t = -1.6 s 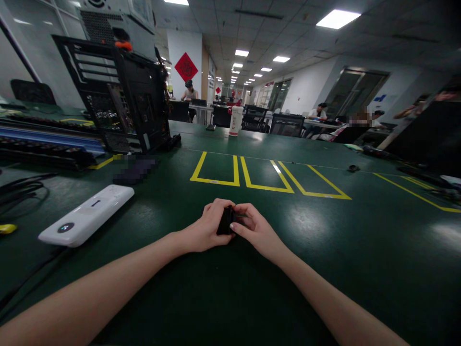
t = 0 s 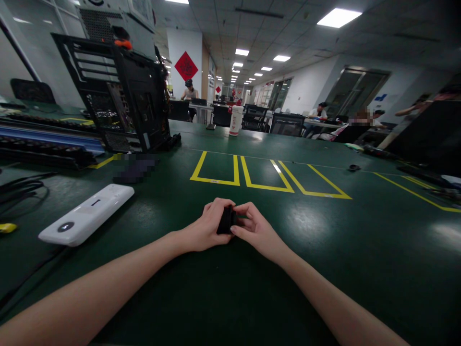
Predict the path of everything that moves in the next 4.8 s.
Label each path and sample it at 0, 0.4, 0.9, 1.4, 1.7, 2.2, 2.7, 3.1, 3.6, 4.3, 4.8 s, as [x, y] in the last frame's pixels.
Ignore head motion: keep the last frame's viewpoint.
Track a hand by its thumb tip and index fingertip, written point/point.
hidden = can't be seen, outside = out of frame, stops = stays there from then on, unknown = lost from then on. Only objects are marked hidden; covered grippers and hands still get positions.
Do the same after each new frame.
right hand: [233, 229]/[234, 214] [239, 226]/[241, 211] [235, 217]/[234, 209] [234, 222]/[235, 210] [235, 223]/[235, 215] [234, 226]/[235, 215] [234, 222]/[233, 212] [235, 223]/[235, 216] [233, 228]/[234, 216] [234, 225]/[237, 216] [233, 233]/[236, 215]

